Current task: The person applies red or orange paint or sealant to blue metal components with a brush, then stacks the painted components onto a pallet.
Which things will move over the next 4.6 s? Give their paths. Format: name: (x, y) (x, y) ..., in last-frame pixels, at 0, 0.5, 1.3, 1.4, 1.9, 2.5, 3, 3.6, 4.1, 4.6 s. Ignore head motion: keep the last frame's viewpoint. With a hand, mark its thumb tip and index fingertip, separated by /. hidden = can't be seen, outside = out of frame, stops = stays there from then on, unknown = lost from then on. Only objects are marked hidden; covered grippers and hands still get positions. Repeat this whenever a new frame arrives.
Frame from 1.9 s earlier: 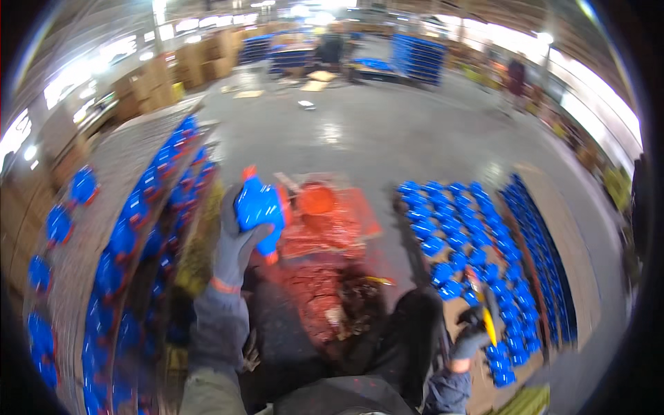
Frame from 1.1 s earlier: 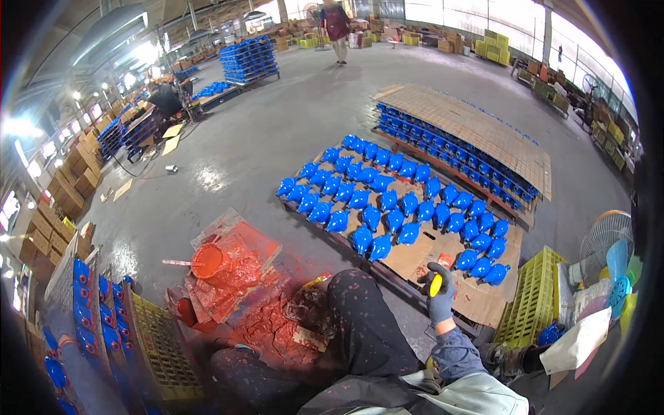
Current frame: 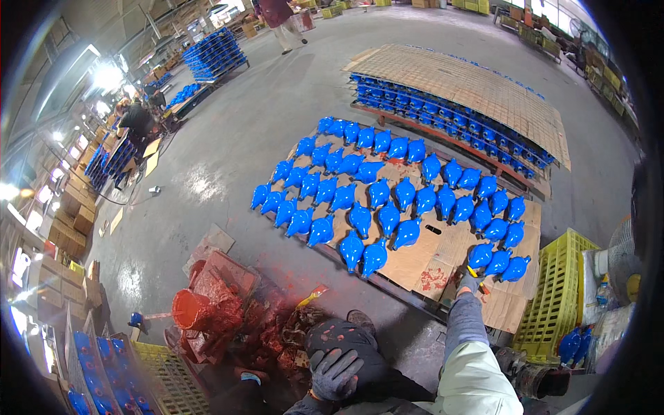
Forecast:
yellow-handled paintbrush: (476, 278) (467, 316) (302, 395) (284, 390) (203, 307) (208, 285) (188, 300) (182, 351) (183, 350) (189, 326)
blue metal valve housing: (479, 256) (459, 300) outside (182, 412) (133, 390) (123, 388) (122, 383) (127, 370) (135, 366) (136, 370)
left hand: (355, 377)/(361, 364) (357, 374)/(364, 361) (218, 404)/(226, 366) (171, 390)/(182, 358) (151, 387)/(145, 370) (141, 399)/(134, 375) (167, 385)/(154, 369) (212, 374)/(165, 361) (174, 371)/(174, 345) (163, 372)/(181, 346)
right hand: (469, 266)/(479, 268) (455, 311)/(464, 309) outside/(281, 409) (274, 407)/(259, 392) (202, 312)/(198, 301) (204, 285)/(206, 280) (189, 293)/(183, 291) (176, 353)/(183, 337) (177, 354)/(185, 336) (188, 319)/(188, 317)

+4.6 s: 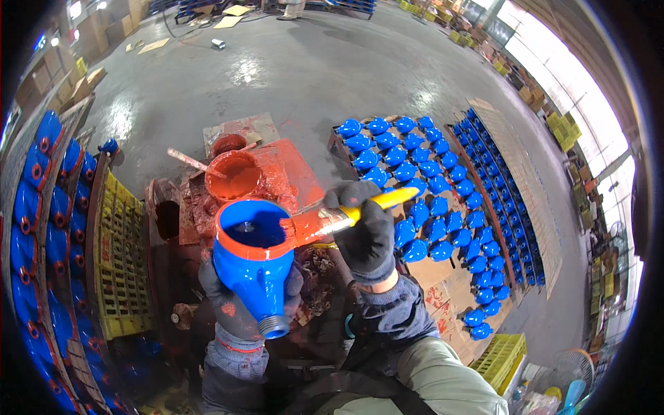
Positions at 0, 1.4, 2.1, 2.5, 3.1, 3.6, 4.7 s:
yellow-handled paintbrush: (348, 216) (351, 207) (329, 189) (345, 194) (350, 200) (299, 206) (412, 287)
blue metal valve housing: (255, 259) (288, 249) (283, 253) (291, 258) (289, 270) (292, 265) (282, 299)
left hand: (190, 254)/(278, 232) (310, 263)/(271, 219) (231, 247)/(298, 230) (304, 255)/(280, 230) (277, 255)/(282, 237) (273, 265)/(310, 234) (307, 283)/(255, 258)
right hand: (373, 209)/(349, 202) (329, 203)/(330, 197) (345, 186)/(319, 187) (357, 186)/(336, 184) (356, 186)/(339, 190) (328, 226)/(300, 203) (419, 288)/(410, 269)

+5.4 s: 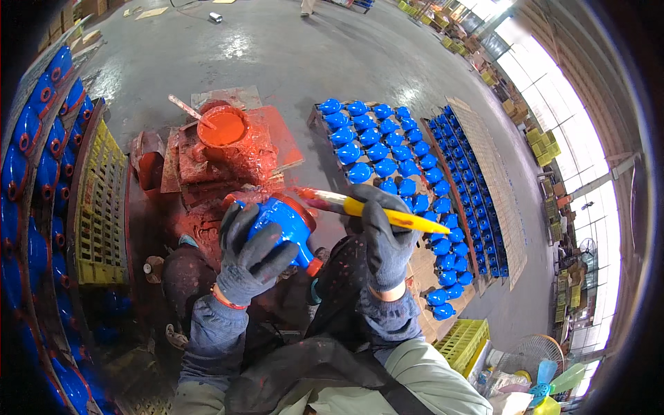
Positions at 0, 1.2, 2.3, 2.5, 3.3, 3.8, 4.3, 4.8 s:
yellow-handled paintbrush: (368, 211) (308, 247) (409, 286) (407, 301) (413, 312) (394, 326) (450, 284) (369, 190)
blue metal valve housing: (282, 230) (73, 120) hidden hidden hidden hidden hidden hidden
blue metal valve housing: (437, 297) (437, 297) (437, 297) (437, 297) (428, 299) (402, 307) (429, 269) (249, 176)
left hand: (283, 253)/(291, 245) (106, 146)/(46, 108) (340, 269)/(354, 241) (366, 279)/(378, 261) (361, 280)/(375, 274) (364, 280)/(378, 274) (377, 287)/(378, 276) (210, 157)/(245, 130)
right hand: (363, 207)/(357, 197) (309, 243)/(306, 238) (400, 287)/(409, 271) (399, 295)/(407, 287) (417, 301)/(418, 307) (390, 316)/(397, 318) (415, 294)/(441, 282) (375, 198)/(370, 172)

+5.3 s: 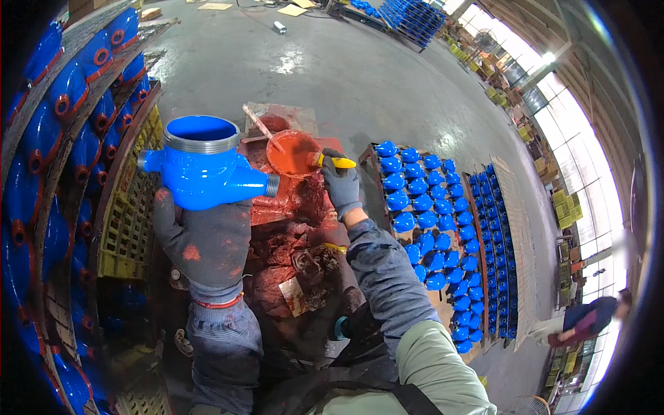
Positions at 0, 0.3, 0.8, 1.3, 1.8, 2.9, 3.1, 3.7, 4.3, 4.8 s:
yellow-handled paintbrush: (327, 161) (342, 169) (402, 183) (449, 242) (442, 242) (411, 216) (412, 213) (412, 216) (384, 198) (408, 209)
blue metal valve housing: (205, 166) (200, 167) (337, 204) (380, 225) (388, 211) (400, 288) (420, 274) (373, 231) (382, 229) (368, 239)
left hand: (158, 194)/(191, 157) (154, 194)/(199, 147) (338, 257)/(265, 187) (356, 269)/(343, 210) (341, 229)/(330, 193) (359, 273)/(376, 281) (359, 257)/(379, 263) (356, 251)/(342, 204) (320, 218)/(366, 218) (360, 252)/(345, 219)
right hand: (323, 162)/(324, 155) (346, 166)/(341, 162) (415, 190)/(405, 171) (460, 250)/(440, 228) (452, 249)/(434, 231) (425, 213)/(414, 203) (432, 206)/(418, 197) (403, 205)/(403, 200) (397, 201)/(376, 194) (407, 202)/(396, 196)

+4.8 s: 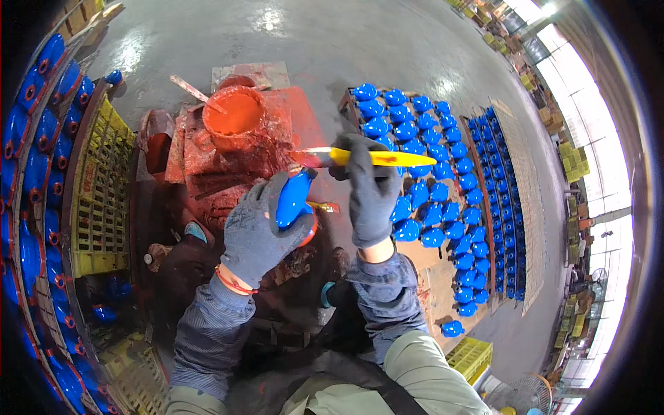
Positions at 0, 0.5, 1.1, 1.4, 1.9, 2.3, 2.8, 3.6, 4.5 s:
yellow-handled paintbrush: (361, 158) (371, 159) (329, 142) (449, 213) (410, 326) (402, 363) (362, 388) (450, 360) (412, 329)
blue metal valve housing: (296, 204) (292, 218) (295, 204) (265, 193) (190, 199) (196, 196) (230, 202) (258, 251) (243, 240)
spray paint can: hidden hidden hidden hidden (354, 404) (354, 404) (371, 391) (416, 346) (369, 348)
left hand: (307, 218)/(285, 178) (277, 212)/(282, 180) (254, 191)/(309, 172) (203, 171)/(260, 153) (179, 214)/(180, 193) (198, 204)/(189, 178) (224, 191)/(240, 188) (217, 224)/(269, 213) (204, 220)/(243, 206)
right hand: (356, 148)/(344, 143) (374, 148)/(361, 144) (351, 150)/(322, 140) (467, 221)/(444, 220) (401, 325)/(409, 311) (391, 365)/(400, 357) (348, 397)/(362, 385) (411, 365)/(445, 350) (371, 331)/(392, 316)

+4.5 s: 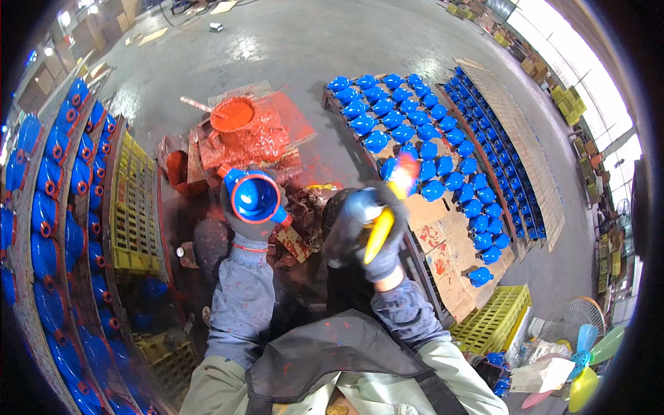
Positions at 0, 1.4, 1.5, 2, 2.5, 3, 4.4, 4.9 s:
yellow-handled paintbrush: (389, 211) (447, 212) (461, 218) (461, 228) (395, 268) (430, 221) (297, 168) (291, 185)
blue metal valve housing: (254, 197) (254, 205) (254, 203) (256, 197) (258, 206) (269, 199) hidden hidden
spray paint can: (351, 225) (413, 233) (423, 230) (422, 229) hidden hidden hidden hidden
left hand: (222, 186)/(250, 171) (223, 185)/(253, 179) (224, 183)/(254, 178) (239, 183)/(263, 173) (242, 185)/(274, 175) (226, 190)/(253, 180) unknown
right hand: (355, 219)/(367, 201) (422, 225)/(440, 194) (447, 218)/(462, 199) (454, 219)/(461, 207) (385, 275)/(388, 264) (424, 220)/(424, 209) (290, 170)/(284, 162) (288, 187)/(280, 182)

